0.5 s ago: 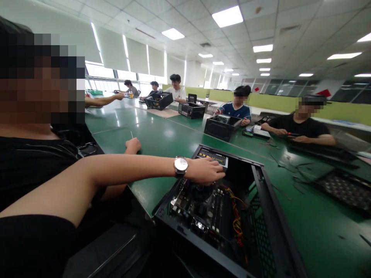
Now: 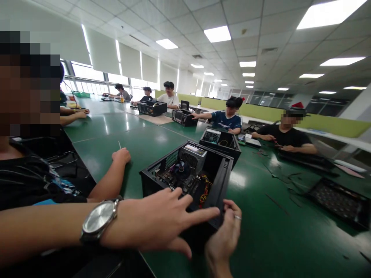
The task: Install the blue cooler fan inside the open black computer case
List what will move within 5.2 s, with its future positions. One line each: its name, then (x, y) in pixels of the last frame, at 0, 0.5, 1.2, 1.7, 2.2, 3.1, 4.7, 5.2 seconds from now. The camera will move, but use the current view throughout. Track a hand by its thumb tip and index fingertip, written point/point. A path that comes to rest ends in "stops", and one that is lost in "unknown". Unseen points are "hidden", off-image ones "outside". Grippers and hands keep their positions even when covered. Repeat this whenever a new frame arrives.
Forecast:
black computer case with gold-labelled power supply: (187, 188) (163, 169) (137, 148) stops
black computer case with white-labelled power supply: (220, 145) (220, 145) (224, 148) (221, 147) (223, 149) (266, 230) (266, 230) (268, 220)
blue cooler fan: hidden hidden hidden (219, 143) (219, 143) (248, 207) (250, 203) (130, 148)
green RAM stick: hidden (204, 209) (224, 216) hidden hidden hidden hidden hidden
right hand: (231, 212)/(224, 202) (219, 152)/(214, 153) (226, 149)/(229, 148) (221, 147)/(225, 145) (227, 154)/(227, 151) (289, 221)/(270, 213) (296, 215)/(282, 217) unknown

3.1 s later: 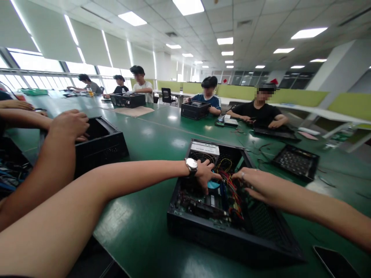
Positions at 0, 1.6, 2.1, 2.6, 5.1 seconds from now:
black computer case with white-labelled power supply: (226, 202) (226, 202) (224, 192) (158, 168) (97, 147)
blue cooler fan: (213, 184) (218, 179) (77, 146) stops
left hand: (203, 193)/(222, 180) (211, 193)/(232, 177) (226, 254)/(228, 205) (152, 184)/(159, 163) (254, 221)/(267, 181)
right hand: (246, 189)/(232, 185) (251, 183)/(241, 187) unknown

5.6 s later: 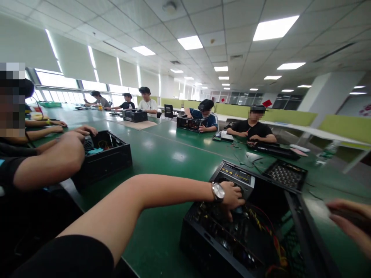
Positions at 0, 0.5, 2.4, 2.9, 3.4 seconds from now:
black computer case with purple connector: (249, 224) (216, 200) hidden (94, 150) (94, 150)
black computer case with red graphics card: (189, 124) (189, 124) (192, 142) (193, 155) (202, 195)
round black cooler fan: (235, 193) (205, 185) hidden hidden hidden
left hand: (229, 217)/(240, 205) (205, 241)/(214, 211) (203, 142)/(200, 143) (217, 169)/(211, 166) (183, 192)/(185, 178)

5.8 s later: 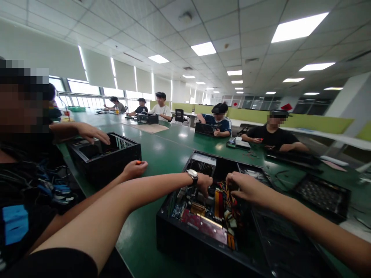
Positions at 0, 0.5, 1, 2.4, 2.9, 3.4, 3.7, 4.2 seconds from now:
black computer case with gold-labelled power supply: (206, 129) (206, 129) (206, 129) (203, 147) (213, 191) (215, 276) stops
black computer case with red graphics card: (226, 220) (226, 220) (216, 203) (127, 155) stops
dark cooler fan with heatsink: hidden hidden hidden hidden hidden (226, 225) (217, 226) (188, 238)
left hand: (206, 198)/(211, 183) (221, 200)/(219, 181) (188, 222)/(183, 210) (207, 149)/(205, 144) (230, 204)/(216, 201) (194, 239)/(221, 240) (191, 230)/(215, 233) (173, 247)/(209, 232)

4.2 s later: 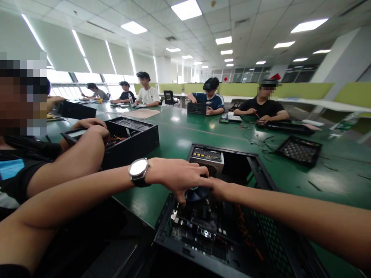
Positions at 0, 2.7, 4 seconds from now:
left hand: (185, 202)/(213, 187) (202, 153)/(202, 146) (238, 184)/(247, 173)
right hand: (205, 193)/(197, 190) (219, 177)/(213, 171) (295, 173)/(287, 158)

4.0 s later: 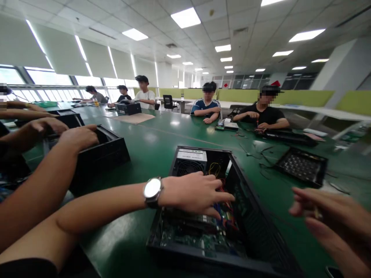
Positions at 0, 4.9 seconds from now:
left hand: (219, 224)/(233, 205) (173, 163)/(172, 157)

